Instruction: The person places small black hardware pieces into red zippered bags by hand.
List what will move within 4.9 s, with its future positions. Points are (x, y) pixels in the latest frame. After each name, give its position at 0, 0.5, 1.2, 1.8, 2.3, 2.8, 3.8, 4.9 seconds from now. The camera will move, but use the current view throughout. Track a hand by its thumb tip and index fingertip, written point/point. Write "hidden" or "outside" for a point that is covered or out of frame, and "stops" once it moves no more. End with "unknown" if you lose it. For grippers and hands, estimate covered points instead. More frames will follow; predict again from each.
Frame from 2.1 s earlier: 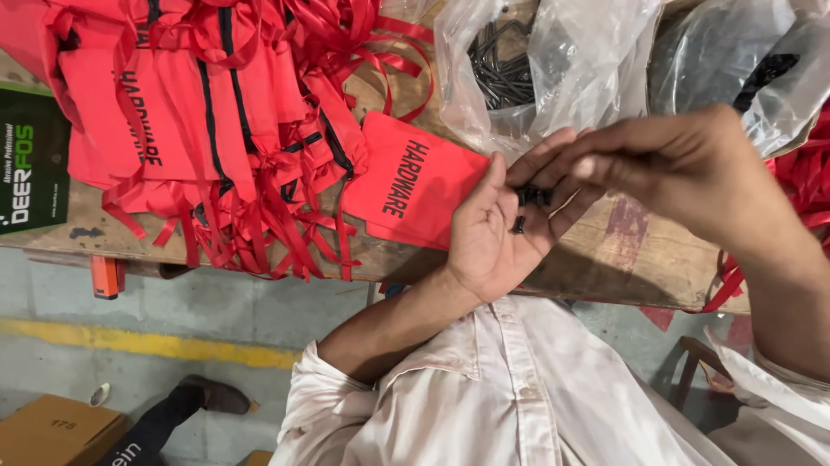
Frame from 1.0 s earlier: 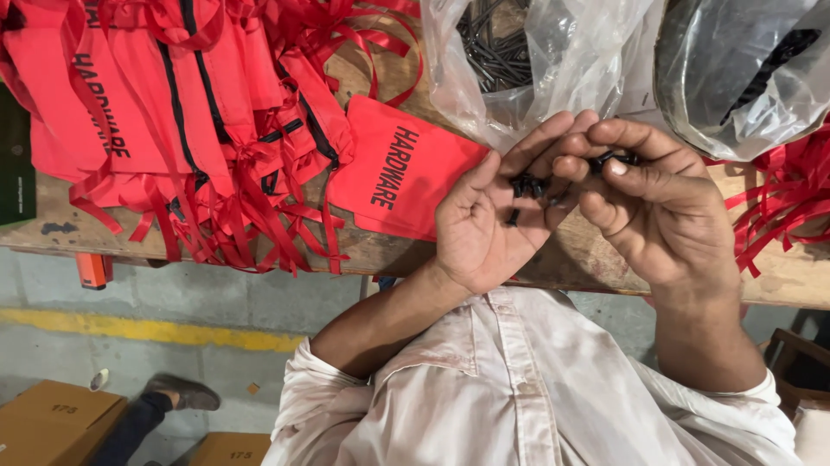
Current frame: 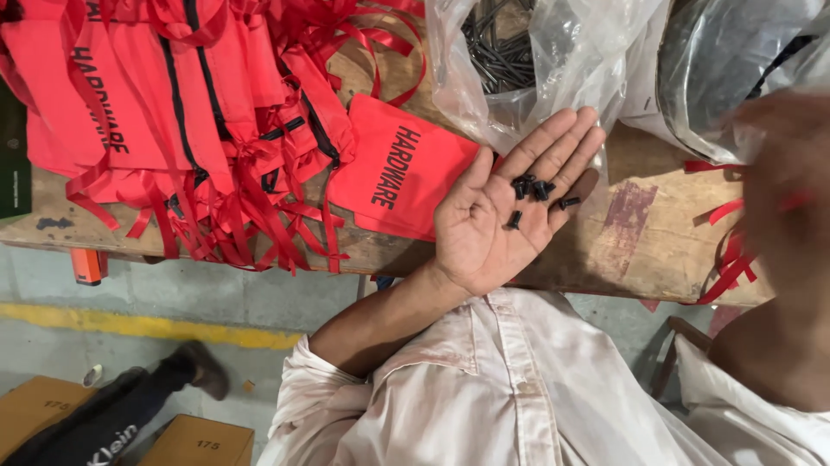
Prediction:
handful of small black screws: (532, 192) (533, 193) (527, 193) (531, 191) (536, 195) (571, 202) (664, 225) (620, 229)
left hand: (485, 144)/(572, 115) (483, 144)/(576, 114) (486, 142)/(577, 118) (479, 140)/(570, 110) (488, 144)/(575, 114) (520, 164)/(604, 126) (486, 190)/(486, 168) (478, 193)/(479, 174)
right hand: (752, 190)/(727, 177) (597, 211)/(560, 188) (575, 216)/(533, 196) (628, 215)/(603, 199) (627, 237)/(621, 216) (678, 223)/(630, 183) (753, 228)/(655, 178) (638, 234)/(622, 197)

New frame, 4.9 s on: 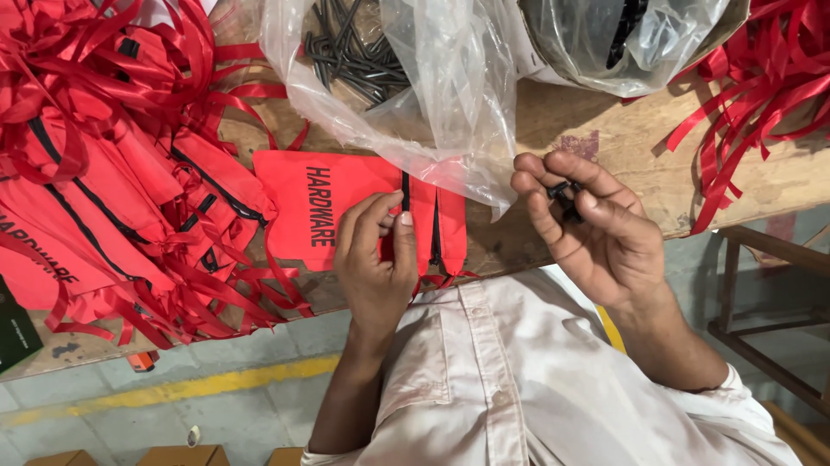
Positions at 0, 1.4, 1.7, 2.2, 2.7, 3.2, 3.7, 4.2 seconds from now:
red zippered HARDWARE pouch: (359, 211) (346, 200) (340, 195) (352, 187) (370, 197) (361, 186) (347, 187) (330, 198)
handful of small black screws: (565, 199) (421, 220) (403, 225) hidden hidden hidden hidden hidden
left hand: (403, 213)/(396, 194) (364, 234)/(359, 218) (368, 239)/(357, 221) (340, 238)/(327, 225) (365, 246)/(365, 223) (370, 263)/(375, 232) (390, 273)/(366, 238) (414, 281)/(376, 241)
right hand: (585, 199)/(558, 160) (432, 196)/(391, 194) (424, 176)/(382, 191) (408, 152)/(317, 189) (464, 236)/(438, 228) (420, 278)/(415, 257) (412, 248)/(398, 234) (411, 286)/(366, 263)

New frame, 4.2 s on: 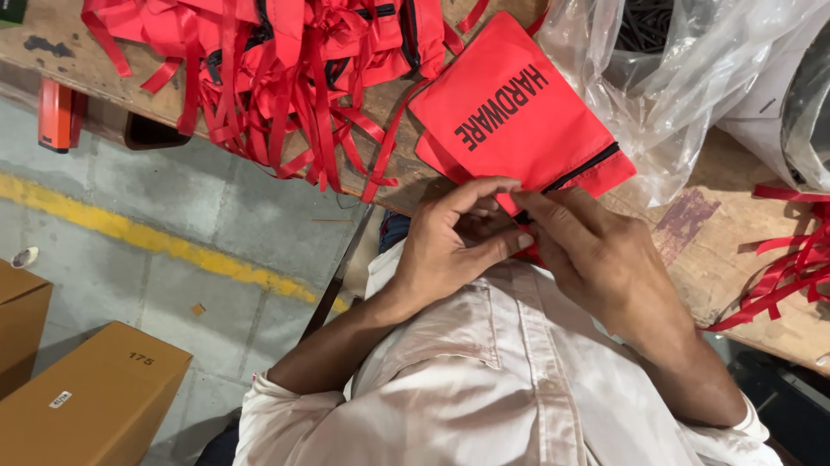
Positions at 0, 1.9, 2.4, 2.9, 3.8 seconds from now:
red zippered HARDWARE pouch: (519, 116) outside outside outside hidden
left hand: (523, 239)/(521, 183) (481, 265)/(484, 246) (513, 270)/(527, 256) (566, 279)/(584, 258) (534, 231)/(543, 208)
right hand: (536, 240)/(522, 192) outside outside outside (792, 145)/(818, 121)

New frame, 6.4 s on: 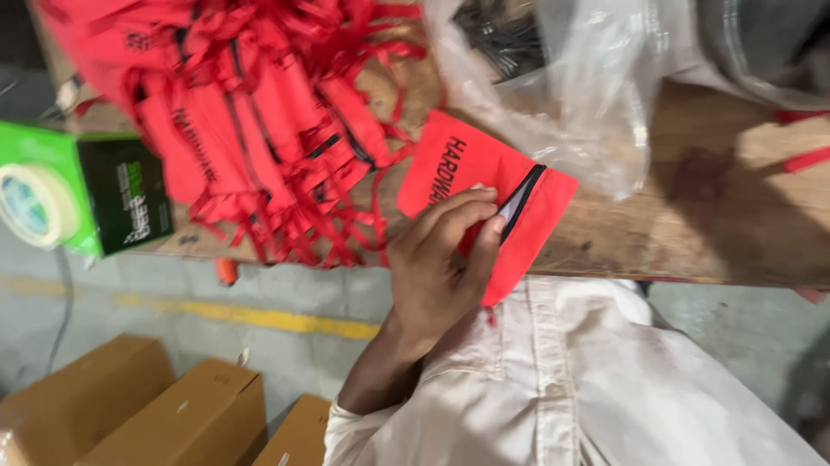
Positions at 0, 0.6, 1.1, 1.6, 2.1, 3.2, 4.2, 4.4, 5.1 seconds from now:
red zippered HARDWARE pouch: (486, 201) (478, 207) (445, 212) stops
handful of small black screws: hidden hidden (527, 232) (533, 219) (542, 221) (542, 226) (596, 217) (571, 227) (554, 224)
left hand: (495, 220)/(488, 206) (534, 246)/(537, 229) (496, 192)/(560, 189) (488, 194)/(553, 192) (497, 194)/(559, 188) (499, 198)/(570, 185) (594, 231)/(615, 225) (497, 209)/(524, 203) (467, 211)/(496, 192)

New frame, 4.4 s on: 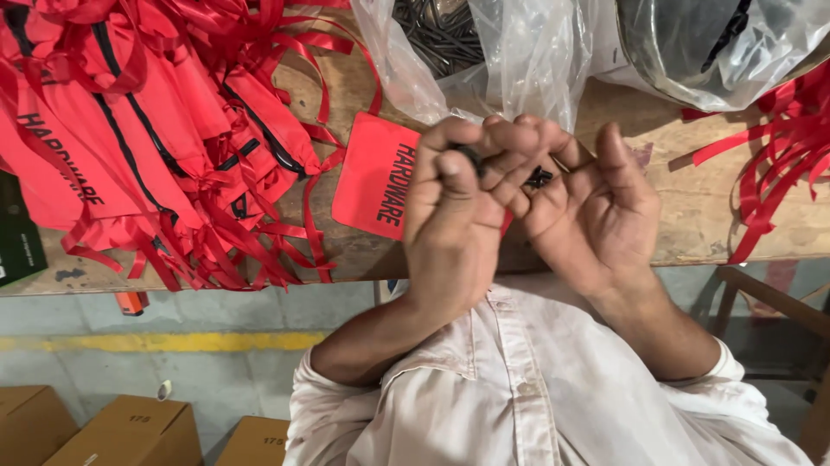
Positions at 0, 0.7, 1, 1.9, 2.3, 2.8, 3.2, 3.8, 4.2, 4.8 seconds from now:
red zippered HARDWARE pouch: (405, 184) (405, 184) (405, 184) (405, 184) (405, 184) (405, 184) (405, 184) (441, 177) (445, 173) (464, 163)
handful of small black screws: (534, 177) (516, 178) (513, 179) (490, 202) (454, 205) (488, 212) (502, 214) (548, 243) (527, 233) (527, 250)
left hand: (459, 162)/(487, 154) (426, 169)/(455, 145) (383, 174)/(443, 118) (364, 215)/(441, 153) (362, 220)/(438, 147) (435, 248)/(495, 159) (411, 230)/(395, 203) (478, 213)/(473, 202) (493, 229)/(488, 216) (453, 225)/(450, 209)
right hand: (608, 126)/(535, 136) (599, 128)/(512, 133) (606, 127)/(516, 138) (574, 146)/(484, 156) (552, 158)/(492, 169) (523, 168)/(468, 165) (601, 154)/(476, 163) (637, 183)/(518, 202) (609, 168)/(508, 184) (634, 167)/(473, 160)

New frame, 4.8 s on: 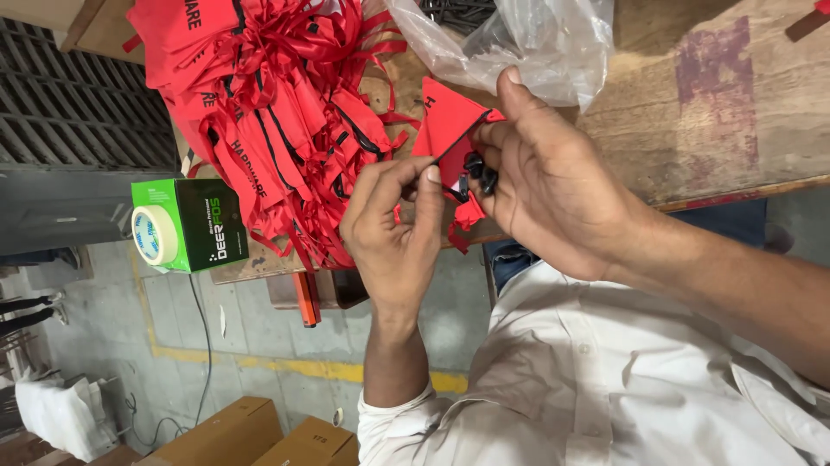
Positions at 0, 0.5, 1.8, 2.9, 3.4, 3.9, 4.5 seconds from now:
red zippered HARDWARE pouch: (454, 132) (423, 134) (424, 152) (421, 159) (424, 161) (442, 161) hidden
left hand: (431, 170)/(425, 157) (440, 168)/(434, 157) (458, 209)/(443, 184) (463, 211)/(442, 181) (473, 233)/(436, 175) (472, 230)/(450, 208) (514, 298)/(514, 277)
right hand: (519, 70)/(429, 112) (499, 45)/(399, 115) (508, 212)/(477, 198) (484, 229)/(466, 203) (489, 219)/(473, 204) (533, 150)/(547, 119) unknown

